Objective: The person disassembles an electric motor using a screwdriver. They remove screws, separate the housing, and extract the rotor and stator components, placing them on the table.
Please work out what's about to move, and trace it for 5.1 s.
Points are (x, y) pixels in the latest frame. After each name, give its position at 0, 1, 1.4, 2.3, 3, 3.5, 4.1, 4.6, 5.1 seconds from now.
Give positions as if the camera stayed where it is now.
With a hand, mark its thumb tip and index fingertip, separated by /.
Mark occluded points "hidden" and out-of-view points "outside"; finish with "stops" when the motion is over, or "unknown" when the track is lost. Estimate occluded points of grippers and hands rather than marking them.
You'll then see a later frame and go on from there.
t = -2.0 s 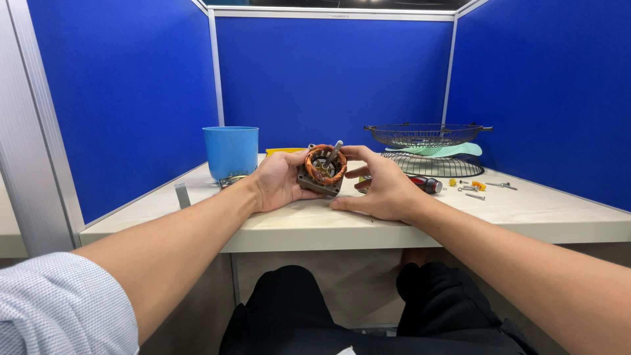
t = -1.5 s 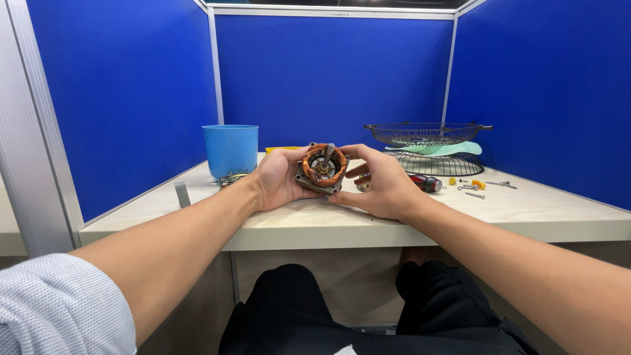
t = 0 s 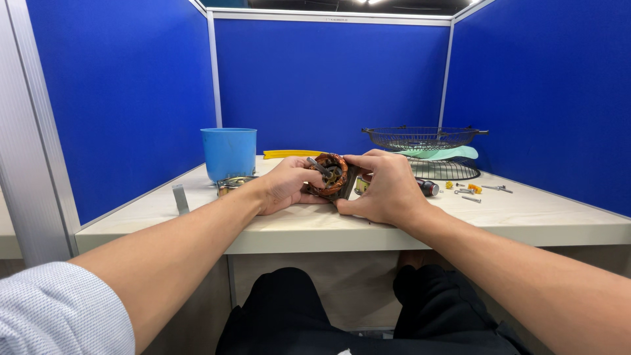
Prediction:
motor stator with copper windings: (334, 177) (339, 173) (339, 173) (323, 172) (313, 170) (312, 170) (319, 175) stops
silver rotor with shaft: (328, 174) (340, 173) (340, 173) (330, 175) (338, 179) (343, 181) (336, 176) (340, 182) (343, 180)
small yellow plastic rotor washer: hidden hidden hidden (334, 175) (345, 179) (349, 181) (344, 176) (350, 182) (353, 182)
left hand: (324, 181)/(334, 175) (332, 174)/(340, 156) (329, 177)/(330, 156) (330, 191)/(317, 154) (325, 191)/(303, 152) (325, 195)/(300, 150) (341, 200)/(341, 163) (345, 205)/(346, 170) (351, 206)/(347, 174)
right hand: (340, 201)/(342, 158) (350, 200)/(350, 157) (350, 199)/(347, 158) (343, 184)/(342, 175) (351, 178)/(354, 179) (358, 180)/(361, 182) (353, 177)/(352, 182) stops

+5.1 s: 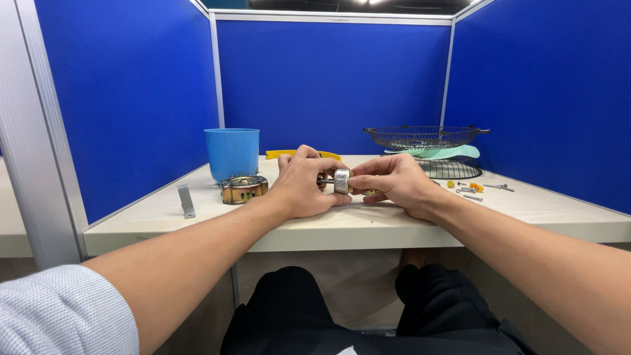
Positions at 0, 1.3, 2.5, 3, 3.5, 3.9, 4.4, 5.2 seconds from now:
motor stator with copper windings: (319, 178) (318, 178) (318, 179) (317, 175) (308, 167) (308, 165) (313, 168) (314, 172)
silver rotor with shaft: (341, 180) (340, 181) (337, 179) (338, 177) (324, 162) (324, 163) (328, 167) (330, 171)
small yellow plastic rotor washer: (351, 182) (353, 182) (366, 182) (376, 180) (402, 172) (404, 181) (405, 186) (406, 193)
left hand: (349, 206)/(345, 174) (346, 202)/(342, 174) (343, 199)/(339, 170) (344, 196)/(338, 171) (334, 181)/(326, 157) (335, 180)/(324, 157) (338, 184)/(326, 159) (341, 187)/(329, 163)
right hand: (354, 180)/(351, 178) (358, 184)/(356, 180) (373, 183)/(370, 178) (381, 180)/(377, 175) (409, 173)/(403, 168) (411, 178)/(406, 174) (418, 189)/(419, 189) (418, 167)/(417, 162)

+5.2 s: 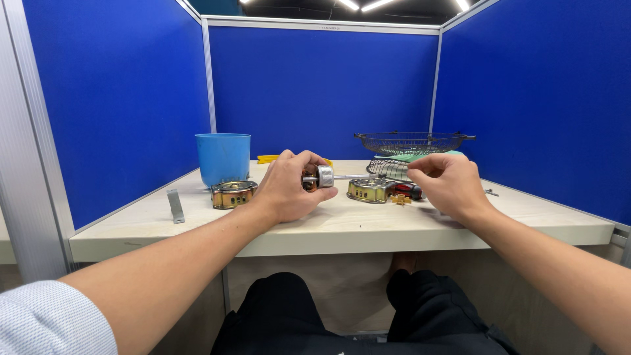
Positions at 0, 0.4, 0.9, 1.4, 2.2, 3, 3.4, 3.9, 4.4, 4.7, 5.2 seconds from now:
silver rotor with shaft: (325, 177) (334, 183) (333, 188) (337, 186) (338, 182) (342, 187) (345, 186) (345, 183) (368, 165) (453, 153) (490, 173)
left hand: (336, 193)/(324, 168) (341, 201)/(331, 172) (342, 210)/(332, 177) (327, 195)/(325, 185) (326, 185)/(326, 181) (326, 187)/(328, 185) (325, 183)/(328, 183) (330, 182)/(331, 177) (313, 169)/(315, 155) (306, 172)/(306, 156) (305, 177)/(300, 158)
right hand: (411, 173)/(411, 169) (352, 194)/(349, 182) (354, 193)/(354, 187) (360, 185)/(360, 184) (337, 194)/(342, 170) (331, 208)/(343, 174) (332, 191)/(341, 173) (335, 197)/(346, 171) (353, 171)/(370, 157) (437, 161)/(461, 152) (475, 180)/(499, 171)

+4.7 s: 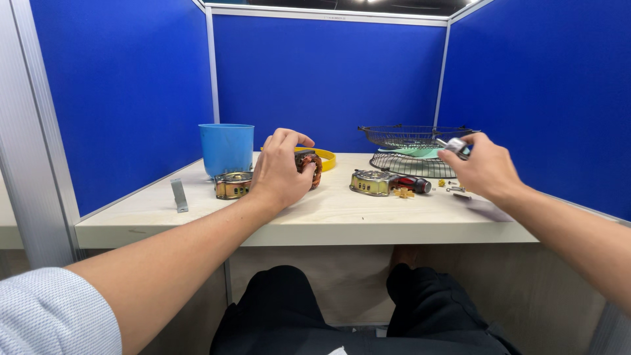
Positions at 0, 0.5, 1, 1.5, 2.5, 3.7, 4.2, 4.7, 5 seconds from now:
silver rotor with shaft: (457, 147) (494, 168) (530, 179) stops
left hand: (308, 164)/(308, 148) (307, 169)/(302, 150) (320, 177)/(302, 142) (318, 183)/(297, 145) (322, 180)/(287, 148) (318, 180)/(289, 154) (321, 187)/(287, 157) (323, 190)/(292, 153) (314, 192)/(296, 154)
right hand: (440, 155)/(464, 147) (478, 175)/(502, 166) (520, 188)/(544, 173) (540, 189)/(539, 168) (534, 186)/(554, 160) (525, 182)/(556, 154) (396, 171)/(410, 156) (319, 180)/(337, 155) (322, 185)/(335, 162)

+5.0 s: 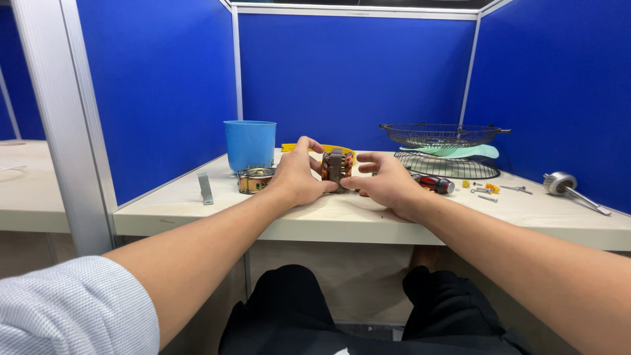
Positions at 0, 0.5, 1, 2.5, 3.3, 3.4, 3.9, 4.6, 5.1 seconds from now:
motor stator with copper windings: (336, 170) (337, 170) (337, 170) (337, 170) (337, 170) (337, 170) (337, 170) (337, 172) (340, 154)
brass-colored motor end housing: (256, 180) (256, 180) (256, 180) (277, 172) (285, 151) (288, 146) (292, 155) stops
left hand: (335, 189)/(318, 151) (314, 181)/(301, 154) (289, 183)/(263, 159) (294, 185)/(265, 159) (293, 149)/(278, 153) (285, 138)/(282, 155) (270, 138)/(302, 149) (277, 135)/(299, 148) (272, 134)/(301, 144)
right hand: (343, 183)/(356, 159) (348, 184)/(360, 162) (350, 182)/(359, 166) (352, 181)/(356, 178) (351, 182)/(354, 179) (352, 180)/(355, 177) (350, 186)/(360, 169) (332, 185)/(346, 151) (347, 155)/(342, 150)

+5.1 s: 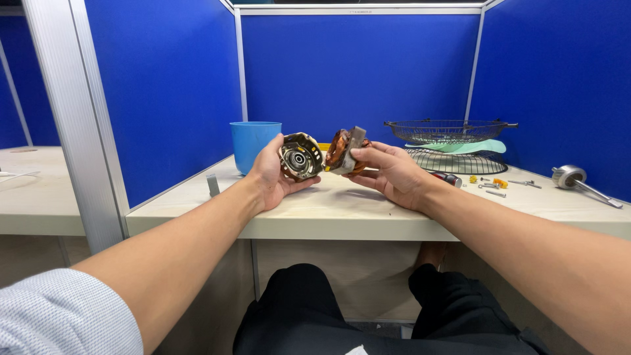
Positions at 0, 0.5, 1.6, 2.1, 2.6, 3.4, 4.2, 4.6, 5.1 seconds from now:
motor stator with copper windings: (347, 152) (352, 143) (346, 162) (345, 165) (345, 165) (342, 166) (333, 164) stops
brass-colored motor end housing: (300, 158) (301, 156) (320, 162) (326, 166) (327, 166) (328, 170) (325, 170) stops
left hand: (277, 134)/(307, 143) (280, 134)/(310, 143) (313, 133)/(330, 150) (325, 144)/(327, 140) (331, 143)/(327, 136) (336, 153)/(338, 161) (318, 157)/(331, 159) (323, 161)/(330, 160) (325, 158)/(330, 161)
right hand: (354, 153)/(348, 148) (371, 140)/(347, 142) (345, 166)/(353, 149) (341, 172)/(354, 153) (340, 175)/(355, 150) (328, 181)/(351, 134) (328, 195)/(335, 144) (329, 194)/(336, 144) (333, 194)/(342, 142)

